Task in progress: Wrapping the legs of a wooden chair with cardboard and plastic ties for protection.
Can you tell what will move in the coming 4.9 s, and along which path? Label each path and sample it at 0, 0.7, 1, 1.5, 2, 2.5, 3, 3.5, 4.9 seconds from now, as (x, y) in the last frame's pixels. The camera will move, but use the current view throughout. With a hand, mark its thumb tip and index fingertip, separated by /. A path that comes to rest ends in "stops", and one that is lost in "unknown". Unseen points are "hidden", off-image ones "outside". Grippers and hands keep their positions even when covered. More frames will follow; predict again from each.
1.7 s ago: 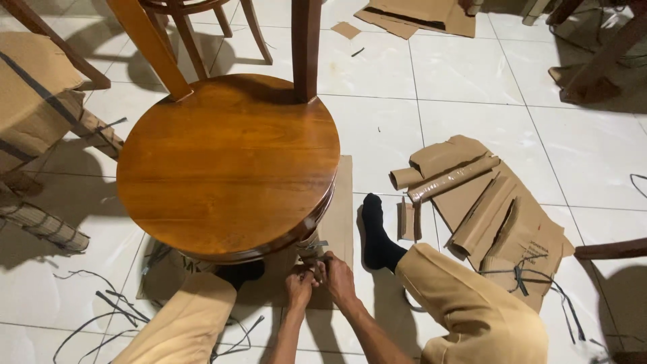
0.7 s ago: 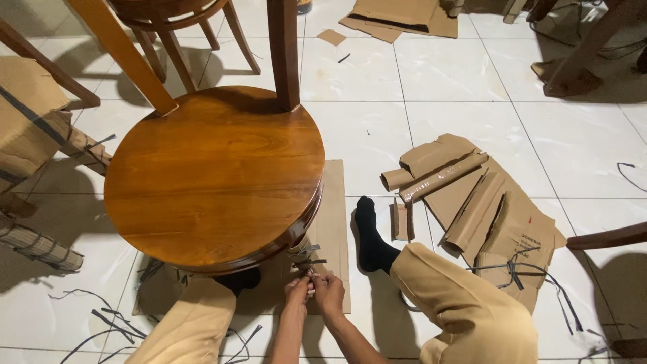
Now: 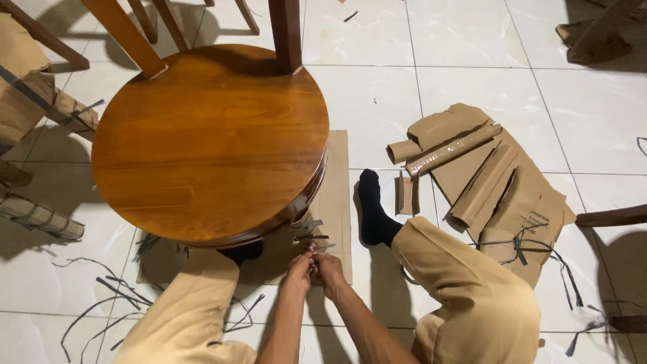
dark plastic tie: (312, 251) (307, 239) (308, 233) (306, 229) (307, 229) (311, 237) stops
left hand: (312, 246)/(312, 251) (307, 243)/(303, 246) (306, 236)/(302, 239) (307, 232)/(302, 233) (296, 234)/(294, 236) (293, 259)/(291, 265) (286, 293)/(287, 291) (278, 315)/(273, 305) (238, 357)/(230, 341)
right hand: (315, 252)/(312, 256) (309, 237)/(308, 238) (309, 228)/(306, 233) (310, 226)/(307, 231) (318, 226)/(313, 231) (321, 265)/(316, 272) (298, 290)/(297, 292) (300, 303)/(305, 305) (306, 328)/(297, 333)

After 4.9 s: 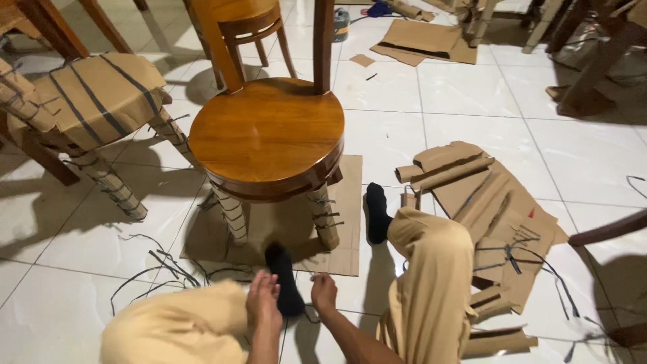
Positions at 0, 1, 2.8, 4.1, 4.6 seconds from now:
dark plastic tie: (328, 225) (328, 225) (337, 245) stops
left hand: (267, 279)/(262, 272) (225, 318)/(221, 323) (326, 250)/(319, 257) (331, 263)/(331, 260) (336, 265)/(337, 262)
right hand: (319, 277)/(311, 282) (331, 244)/(332, 240) (353, 228)/(352, 231) (336, 240)/(335, 233) (337, 243)/(333, 241)

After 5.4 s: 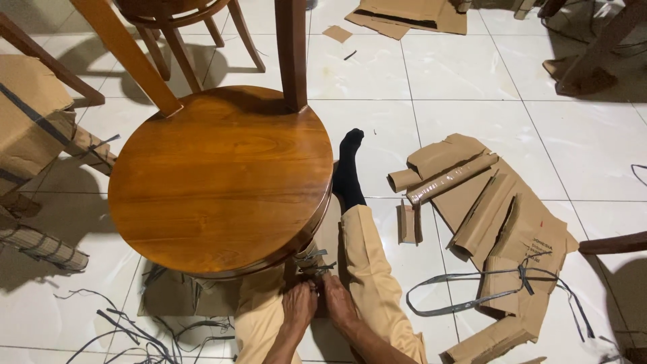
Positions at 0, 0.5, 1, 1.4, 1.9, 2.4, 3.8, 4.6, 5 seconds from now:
left hand: (311, 293)/(309, 289) (319, 280)/(321, 294) (308, 277)/(306, 280) (300, 290)/(298, 291) (304, 286)/(301, 285) (322, 288)/(316, 289) (316, 286)/(315, 293) (318, 288)/(315, 291) (324, 284)/(315, 288)
right hand: (324, 287)/(318, 278) (327, 287)/(325, 284) (332, 274)/(331, 276) (344, 269)/(343, 273) (325, 274)/(330, 271) (325, 280)/(326, 285) (321, 287)/(320, 293) (327, 282)/(325, 284) (324, 280)/(322, 283)

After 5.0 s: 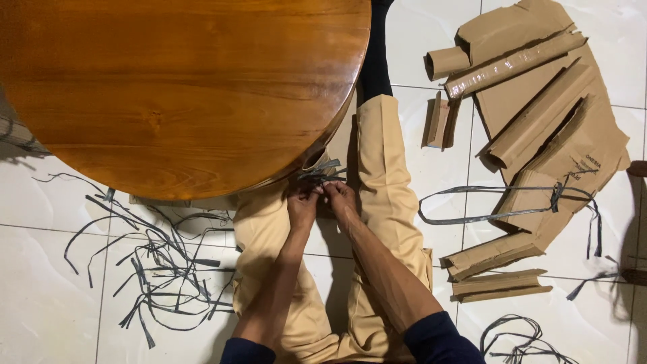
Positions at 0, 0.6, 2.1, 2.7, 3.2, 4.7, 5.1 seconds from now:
wooden chair with round glossy seat: (182, 65) (182, 65) (182, 65) (182, 65) (182, 65) (73, 2) outside
dark plastic tie: (322, 186) (323, 183) (301, 183) (301, 183) (301, 183) hidden hidden
flat rectangular cardboard sheet: (217, 204) (217, 204) (217, 204) (217, 204) (217, 204) (230, 188) (245, 195)
left hand: (326, 185)/(316, 188) (308, 186)/(302, 183) (325, 270)/(328, 261) (165, 354)/(169, 329) outside outside (41, 146)/(45, 166)
right hand: (327, 182)/(324, 185) (337, 181)/(334, 182) (337, 333)/(333, 324) (254, 332)/(253, 334) (223, 80)/(220, 35) (233, 105)/(272, 95) outside

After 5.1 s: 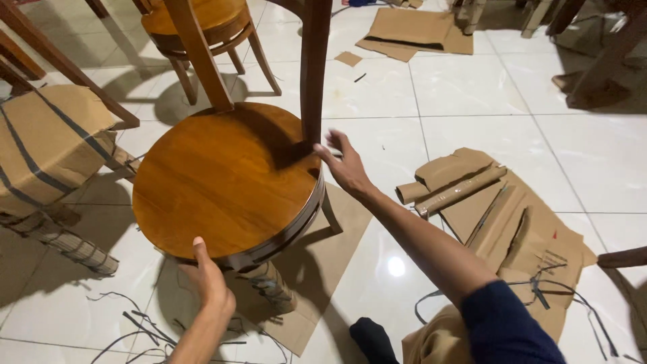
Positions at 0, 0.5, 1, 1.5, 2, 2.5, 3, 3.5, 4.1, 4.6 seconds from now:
wooden chair with round glossy seat: (228, 182) (233, 188) (226, 191) (226, 193) (227, 194) (244, 177) (251, 179) (258, 178) (272, 189) (280, 204)
flat rectangular cardboard sheet: (293, 263) (293, 263) (275, 286) (279, 286) (279, 286) (286, 274) (282, 276) (288, 270) (280, 278) (273, 282)
left hand: (197, 244)/(182, 264) (193, 246)/(174, 263) (170, 234)/(154, 233) (164, 239)/(154, 243) (177, 242)/(164, 264) (195, 229)/(178, 228) (193, 217)/(182, 206) (208, 226)/(193, 220) (222, 234)/(201, 237) (203, 277)/(186, 268)
right hand: (319, 149)/(327, 137) (306, 151)/(307, 144) (306, 178)/(311, 166) (307, 184)/(314, 166) (306, 175)/(306, 154) (322, 167)/(330, 155) (322, 170)/(333, 159) (347, 159)/(339, 138) (353, 156)/(354, 139) (318, 198)/(313, 183)

